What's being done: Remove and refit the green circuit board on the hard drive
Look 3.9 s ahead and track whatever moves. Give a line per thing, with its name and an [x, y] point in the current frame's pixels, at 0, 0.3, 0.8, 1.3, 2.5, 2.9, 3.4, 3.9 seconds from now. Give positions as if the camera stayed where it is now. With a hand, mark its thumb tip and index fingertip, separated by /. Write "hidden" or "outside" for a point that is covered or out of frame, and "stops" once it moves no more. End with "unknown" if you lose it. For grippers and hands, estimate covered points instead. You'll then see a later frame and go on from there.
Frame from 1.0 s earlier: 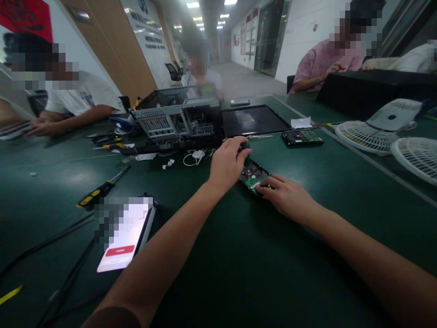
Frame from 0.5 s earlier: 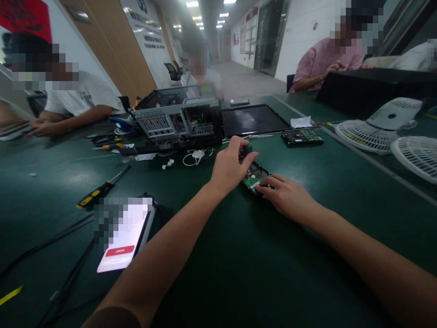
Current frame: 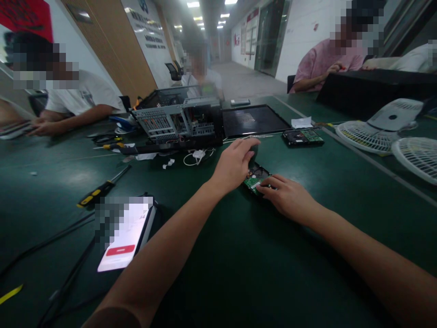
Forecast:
left hand: [251, 151]/[263, 143] [261, 157]/[266, 145] [257, 155]/[265, 146] stops

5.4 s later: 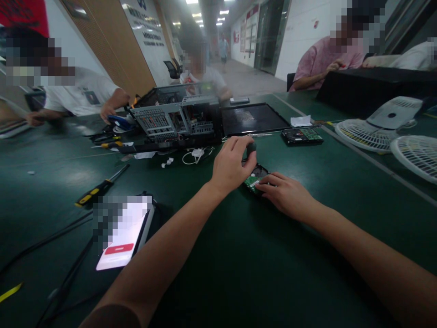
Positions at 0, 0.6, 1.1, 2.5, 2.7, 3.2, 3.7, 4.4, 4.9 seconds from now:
left hand: [251, 152]/[255, 142] [256, 152]/[252, 145] [251, 151]/[255, 143] [245, 147]/[252, 140] [250, 149]/[253, 141] [254, 152]/[252, 144] [252, 152]/[253, 142] [257, 152]/[259, 145] [261, 156]/[260, 143]
right hand: [265, 192]/[256, 188] [276, 189]/[257, 184] [280, 184]/[261, 169] [270, 187]/[272, 190] stops

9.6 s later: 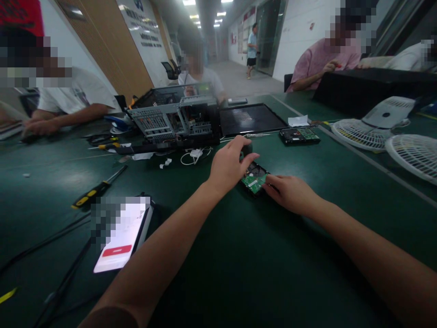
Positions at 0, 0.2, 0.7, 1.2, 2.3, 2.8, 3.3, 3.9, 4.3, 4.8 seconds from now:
left hand: [256, 154]/[251, 144] [253, 153]/[250, 144] [247, 150]/[254, 140] [256, 153]/[249, 143] [251, 149]/[252, 144] [249, 150]/[255, 141] [255, 154]/[254, 145] [252, 153]/[254, 135] [252, 153]/[256, 137] [252, 153]/[253, 140]
right hand: [264, 186]/[269, 188] [264, 185]/[269, 188] [264, 186]/[269, 188] [265, 186]/[269, 189] [263, 186]/[265, 184] [263, 185]/[260, 181] stops

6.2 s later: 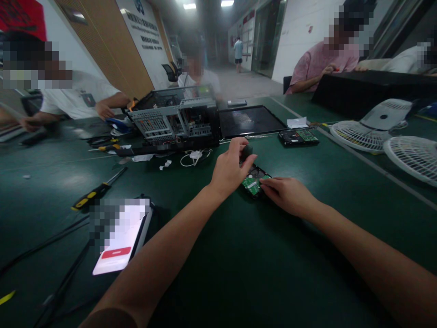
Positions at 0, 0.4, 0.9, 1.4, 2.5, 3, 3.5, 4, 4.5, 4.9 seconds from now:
right hand: [264, 186]/[259, 183] [263, 186]/[259, 182] [263, 187]/[259, 183] [263, 187]/[259, 182] [263, 187]/[259, 182] [260, 188]/[260, 181] [263, 188]/[259, 186] [258, 194]/[252, 190] stops

